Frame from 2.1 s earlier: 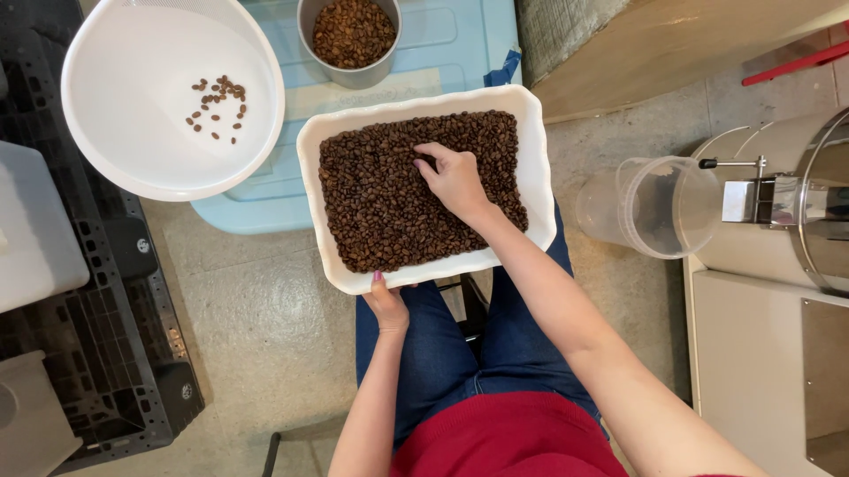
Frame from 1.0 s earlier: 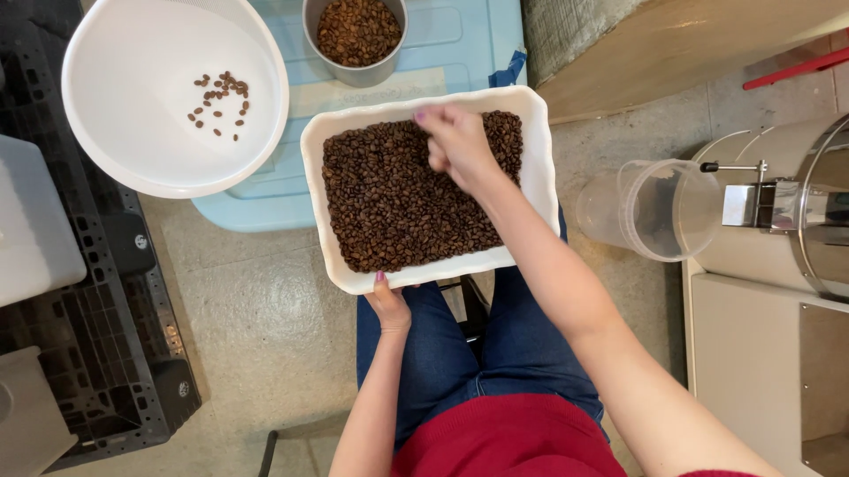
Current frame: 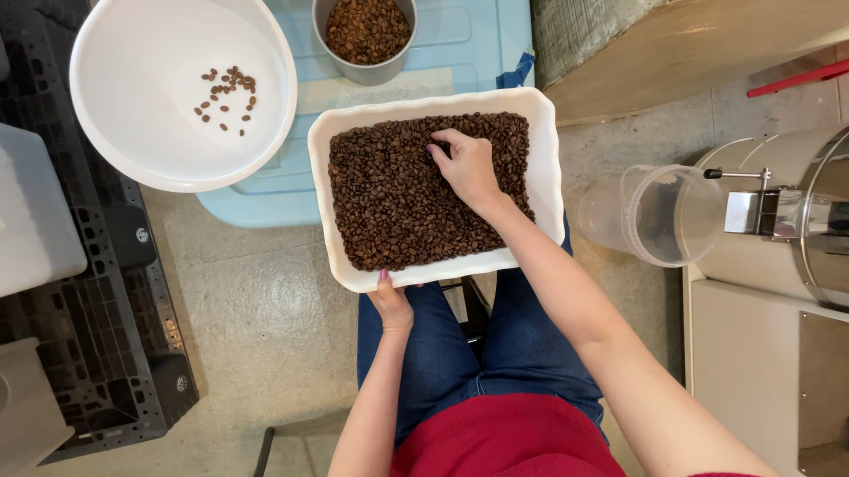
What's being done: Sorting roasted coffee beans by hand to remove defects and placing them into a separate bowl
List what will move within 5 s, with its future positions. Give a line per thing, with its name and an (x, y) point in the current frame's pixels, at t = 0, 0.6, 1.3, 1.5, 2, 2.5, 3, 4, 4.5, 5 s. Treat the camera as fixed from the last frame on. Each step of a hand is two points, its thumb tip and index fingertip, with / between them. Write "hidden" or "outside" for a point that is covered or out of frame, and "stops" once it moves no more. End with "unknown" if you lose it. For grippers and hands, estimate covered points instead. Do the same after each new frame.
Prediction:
right hand: (437, 148)/(431, 140) (455, 148)/(445, 157) (446, 156)/(435, 159) (447, 168)/(436, 176) (422, 197)/(412, 194) (430, 187)/(430, 193) (418, 201)/(405, 201) (402, 214)/(389, 213) (393, 122)/(390, 121) (388, 21)/(386, 26)

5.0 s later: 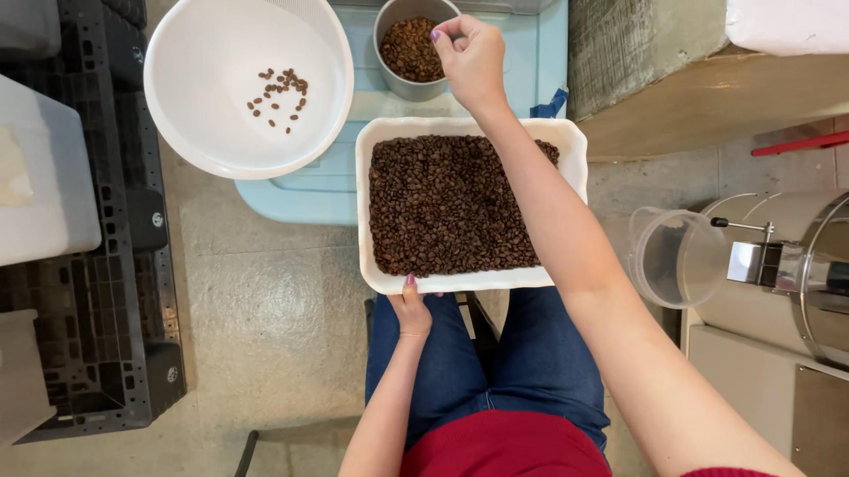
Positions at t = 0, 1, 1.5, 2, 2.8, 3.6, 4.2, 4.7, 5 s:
white rectangular tray of roasted coffee beans: (471, 204) (481, 196) (483, 186) (509, 211) stops
left hand: (411, 279)/(392, 251) (428, 268)/(424, 250) (454, 267)/(446, 250) (476, 294)/(467, 272) (475, 297)/(460, 260) stops
right hand: (438, 34)/(435, 38) (418, 100)/(403, 98) (576, 204)/(573, 189) (511, 213)/(533, 196) (545, 266)/(540, 252) (535, 257)/(531, 257) (517, 258)/(514, 254) (490, 261)/(482, 256) (488, 258)/(482, 256)

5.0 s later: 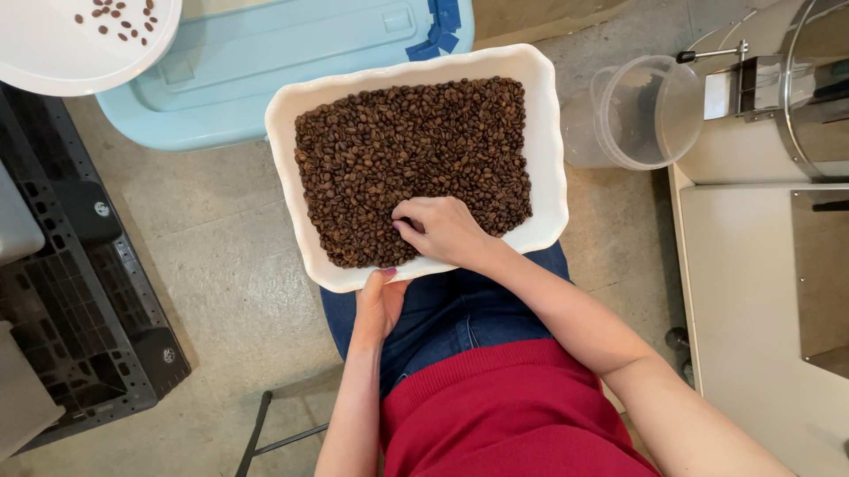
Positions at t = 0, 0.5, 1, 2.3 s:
white rectangular tray of roasted coffee beans: (417, 168) (417, 168) (412, 171) (321, 371)
left hand: (400, 266)/(380, 231) (400, 266)/(380, 231) (398, 270)/(375, 232) outside
right hand: (401, 222)/(396, 221) (422, 209)/(422, 208) (452, 196)/(445, 192) (420, 240)/(386, 193)

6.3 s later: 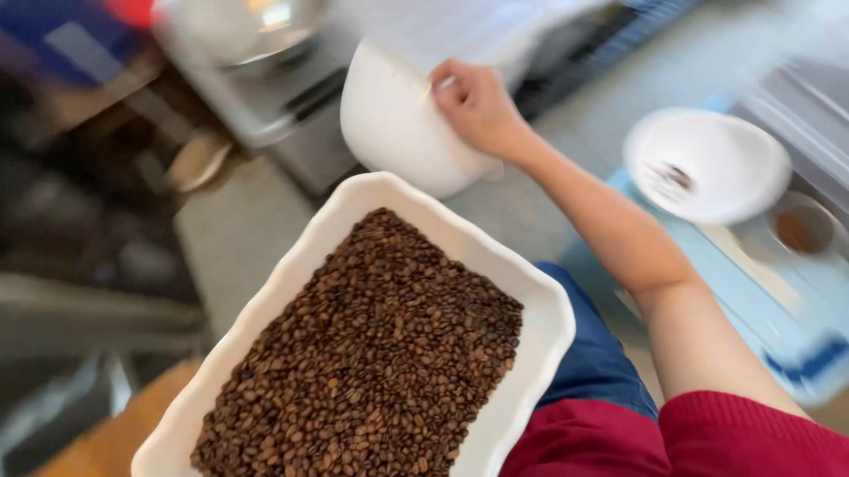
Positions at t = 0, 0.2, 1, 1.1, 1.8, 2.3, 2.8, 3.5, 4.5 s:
white rectangular tray of roasted coffee beans: hidden hidden (532, 353) (558, 341) (624, 338) (603, 335) (613, 343) (600, 345) (608, 351)
empty white plastic bowl: (414, 122) (593, 212) (845, 348) outside outside stops
right hand: (444, 97)/(435, 96) (561, 223)/(574, 204) (721, 365)/(735, 354) (749, 362)/(774, 358) (724, 425)/(729, 408) (681, 393)/(682, 387) (670, 391)/(671, 384) (699, 387)/(691, 375) (676, 343)/(675, 336)

